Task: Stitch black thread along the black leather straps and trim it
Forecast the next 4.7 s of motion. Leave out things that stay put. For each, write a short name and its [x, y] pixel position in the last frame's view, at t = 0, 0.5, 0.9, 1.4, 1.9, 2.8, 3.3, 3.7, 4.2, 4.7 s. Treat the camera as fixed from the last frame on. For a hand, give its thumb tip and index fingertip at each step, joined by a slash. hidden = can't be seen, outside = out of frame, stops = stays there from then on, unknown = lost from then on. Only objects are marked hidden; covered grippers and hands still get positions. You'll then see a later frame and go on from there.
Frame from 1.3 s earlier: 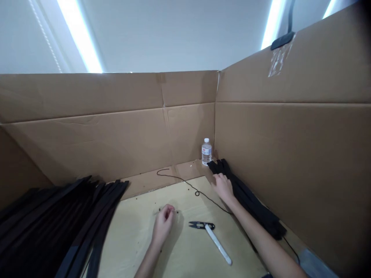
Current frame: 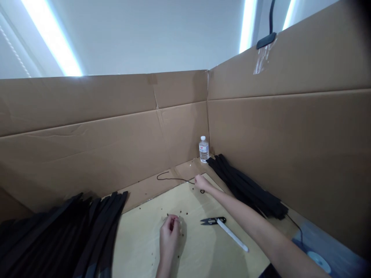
black thread: [199, 184] [197, 177] [212, 172] [211, 177] [211, 177] [216, 230] [230, 213] [251, 199] [215, 148] [171, 120]
black leather strap: hidden hidden hidden hidden [247, 180] [210, 213] [148, 243] [172, 270] [200, 267] outside
left hand: [177, 217]/[179, 221] [179, 217]/[180, 220] [180, 217]/[180, 219] [181, 219]/[182, 221] [182, 219]/[183, 223] [178, 207]/[180, 193] [144, 223]/[147, 208] [179, 219]/[182, 210] [207, 220]/[209, 208] [186, 221]/[193, 214]

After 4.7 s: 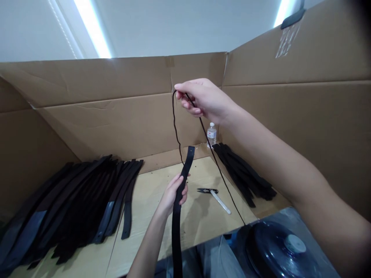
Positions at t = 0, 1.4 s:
left hand: [183, 175]/[189, 175] [181, 179]/[182, 180]

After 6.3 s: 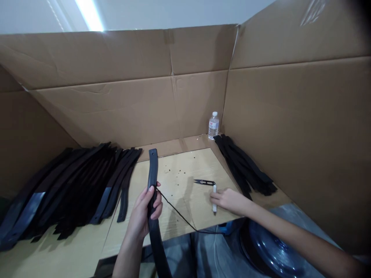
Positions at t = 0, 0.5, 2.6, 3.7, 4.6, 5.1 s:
black thread: [180, 214] [175, 213] [165, 190] [180, 163] [183, 159] [183, 160]
black leather strap: [153, 216] [148, 217] [135, 178] [153, 152] [155, 150] [157, 150]
white pen: [214, 198] [206, 191] [198, 175] stops
left hand: [155, 187]/[160, 186] [149, 186]/[155, 186] [138, 146]/[146, 145] [162, 149]/[162, 136] [162, 147]/[165, 134] [165, 145]/[168, 140]
right hand: [218, 201]/[214, 202] [211, 192]/[211, 193] unknown

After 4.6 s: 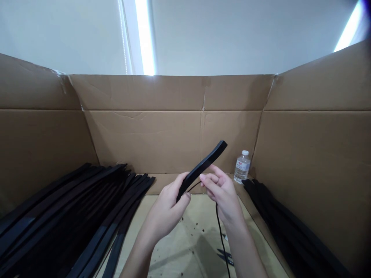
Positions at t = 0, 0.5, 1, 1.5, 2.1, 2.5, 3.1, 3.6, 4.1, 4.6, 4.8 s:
black thread: [219, 222] [219, 225] [221, 227] [234, 247] [268, 271] [248, 258] outside [215, 243] [242, 229] [282, 277] outside
black leather strap: [179, 195] [181, 195] [178, 194] [170, 198] [190, 246] [174, 228] [180, 211] [189, 201] [185, 206] [192, 224] [201, 248]
left hand: [188, 192]/[194, 174] [193, 190]/[196, 182] [188, 187]/[190, 186] [185, 190]/[181, 194] [211, 264]/[204, 268] [204, 231]/[199, 235] [207, 202]/[205, 204] [206, 194]/[204, 200] [197, 190]/[191, 196] [206, 215]/[208, 218] [218, 252]/[214, 259]
right hand: [202, 174]/[204, 164] [203, 174]/[203, 165] [201, 178]/[200, 167] [204, 197]/[205, 207] [228, 228]/[254, 234] [240, 218]/[270, 222] [227, 245]/[279, 274] outside [249, 245]/outside [250, 218]/[280, 238] [240, 221]/[265, 228]

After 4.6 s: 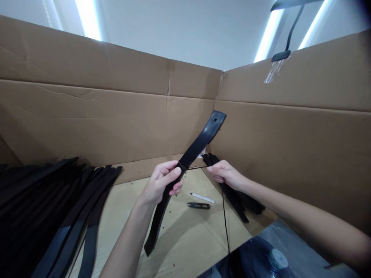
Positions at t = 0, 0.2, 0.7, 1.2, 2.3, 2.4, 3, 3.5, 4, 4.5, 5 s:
black thread: [222, 189] [220, 195] [222, 192] [204, 192] [193, 167] [194, 165] [197, 198] [196, 196] [197, 182] [201, 174] [201, 166]
black leather strap: [173, 180] [181, 191] [170, 207] [148, 195] [165, 174] [167, 176] [181, 207] [169, 203] [157, 188] [173, 176] [181, 186]
left hand: [182, 171]/[184, 174] [192, 187]/[189, 194] [192, 212]/[182, 216] [175, 185]/[173, 192] [175, 159]/[176, 163] [177, 160]/[177, 164] [195, 211]/[180, 215] [189, 207]/[181, 213] [178, 176]/[178, 179] [181, 163]/[183, 162] [187, 167]/[186, 169]
right hand: [208, 169]/[222, 176] [203, 173]/[215, 174] [199, 185]/[213, 177] [197, 176]/[214, 172] [195, 171]/[212, 179] [197, 167]/[213, 176] [198, 191]/[216, 188] [200, 191]/[213, 188] [204, 189]/[221, 193] [206, 182]/[224, 191] [206, 165]/[221, 173]

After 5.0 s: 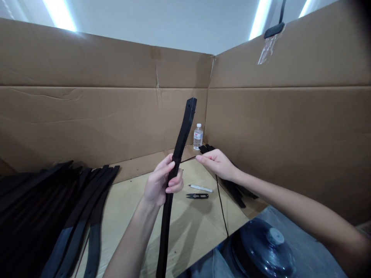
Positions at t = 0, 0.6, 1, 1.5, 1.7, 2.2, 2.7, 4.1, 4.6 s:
black thread: [191, 159] [189, 159] [209, 188] [208, 191] [206, 202] [184, 221] [167, 232] [178, 236] [182, 253]
black leather strap: [171, 181] [168, 182] [173, 179] [176, 179] [171, 175] [162, 183] [153, 186] [173, 209] [186, 211]
left hand: [175, 162]/[176, 164] [172, 159]/[176, 164] [173, 164]/[184, 156] [178, 166]/[183, 166] [173, 160]/[173, 164] [158, 158]/[156, 165] [135, 170]/[135, 175] [160, 187]/[143, 206] [165, 196]/[156, 219]
right hand: [196, 158]/[213, 165] [195, 158]/[212, 165] [185, 162]/[202, 167] [178, 163]/[187, 170] [183, 163]/[183, 160] [168, 186]/[170, 189] [166, 200]/[169, 208] [161, 206]/[164, 181] [175, 209]/[178, 183]

